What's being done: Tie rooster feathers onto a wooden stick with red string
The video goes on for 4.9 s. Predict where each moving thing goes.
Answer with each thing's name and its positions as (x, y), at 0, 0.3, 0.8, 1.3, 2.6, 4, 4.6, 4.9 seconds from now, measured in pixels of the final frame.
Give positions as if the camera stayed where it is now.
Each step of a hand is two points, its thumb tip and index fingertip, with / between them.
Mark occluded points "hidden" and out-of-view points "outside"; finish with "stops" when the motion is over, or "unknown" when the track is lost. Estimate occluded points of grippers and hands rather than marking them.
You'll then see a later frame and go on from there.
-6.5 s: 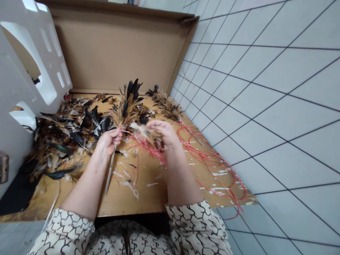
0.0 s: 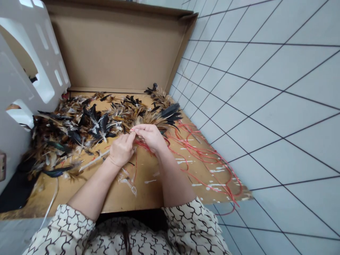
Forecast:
wooden stick with tied feathers: (144, 122) (144, 122) (142, 133) (143, 123) (136, 113) (135, 111) (120, 109) (118, 109)
red string: (186, 148) (187, 148) (194, 151) (193, 150) (187, 148) stops
left hand: (130, 139)/(134, 132) (131, 137)/(133, 136) (129, 139)/(129, 141) (127, 134)/(123, 137) (131, 130)/(126, 131) (129, 130)/(127, 129) (118, 125)/(117, 125) (116, 125)/(116, 126)
right hand: (134, 131)/(131, 131) (134, 131)/(130, 127) (165, 121)/(165, 113) (164, 126)/(162, 122) (129, 134)/(127, 137) (128, 134)/(125, 138) (134, 129)/(134, 133) (145, 132)/(146, 136)

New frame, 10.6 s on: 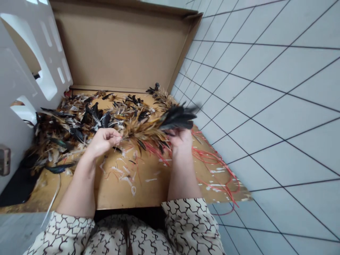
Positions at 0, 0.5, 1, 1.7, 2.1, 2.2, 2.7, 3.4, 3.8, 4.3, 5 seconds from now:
wooden stick with tied feathers: (140, 130) (131, 115) (131, 114) (131, 112) (114, 109) (113, 109) (109, 110) stops
red string: (194, 152) (185, 148) (185, 147) (185, 145) (183, 146) (183, 146) (179, 145) stops
brown and gray feather tuft: hidden hidden hidden hidden hidden hidden hidden (142, 118) (142, 126) (117, 151) (114, 149)
left hand: (122, 139)/(120, 139) (121, 132)/(117, 133) (125, 134)/(121, 132) (122, 129)/(120, 130) (112, 126)/(110, 127) (112, 126)/(109, 127) (111, 127)/(108, 126) (109, 128)/(108, 125) stops
right hand: (170, 121)/(171, 119) (130, 133)/(126, 131) (125, 135)/(123, 137) (123, 135)/(120, 139) (134, 131)/(133, 136) (138, 133)/(137, 138) (129, 125)/(129, 126) (140, 118)/(142, 118) (148, 125)/(154, 128) (126, 138)/(131, 144) (118, 156)/(118, 158)

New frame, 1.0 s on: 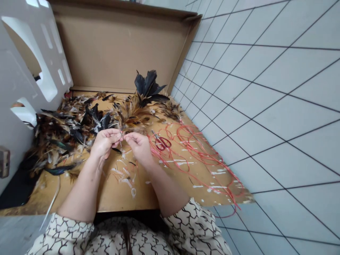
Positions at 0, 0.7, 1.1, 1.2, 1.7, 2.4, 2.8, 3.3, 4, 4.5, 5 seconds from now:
wooden stick with tied feathers: (131, 115) (131, 114) (114, 110) (113, 110) (109, 111) (107, 113) (107, 113) (108, 112) (108, 112) (116, 112) (123, 116)
brown and gray feather tuft: hidden hidden hidden hidden hidden (142, 119) (143, 128) (117, 153) (115, 151) (128, 123) (125, 125)
left hand: (125, 135)/(121, 133) (122, 130)/(120, 131) (112, 128)/(110, 128) (112, 128)/(109, 129) (111, 128)/(108, 128) (109, 129)/(108, 126) (109, 129)/(108, 127) (109, 129)/(107, 127) (108, 129)/(108, 127) (115, 131)/(114, 129) (121, 133)/(120, 132)
right hand: (125, 137)/(123, 139) (123, 137)/(120, 141) (134, 133)/(133, 138) (139, 134)/(138, 139) (129, 127)/(129, 127) (140, 119)/(142, 120) (148, 126)/(155, 130) (127, 140)/(131, 146) (118, 158)/(118, 160) (127, 131)/(129, 136) (122, 133)/(123, 138)

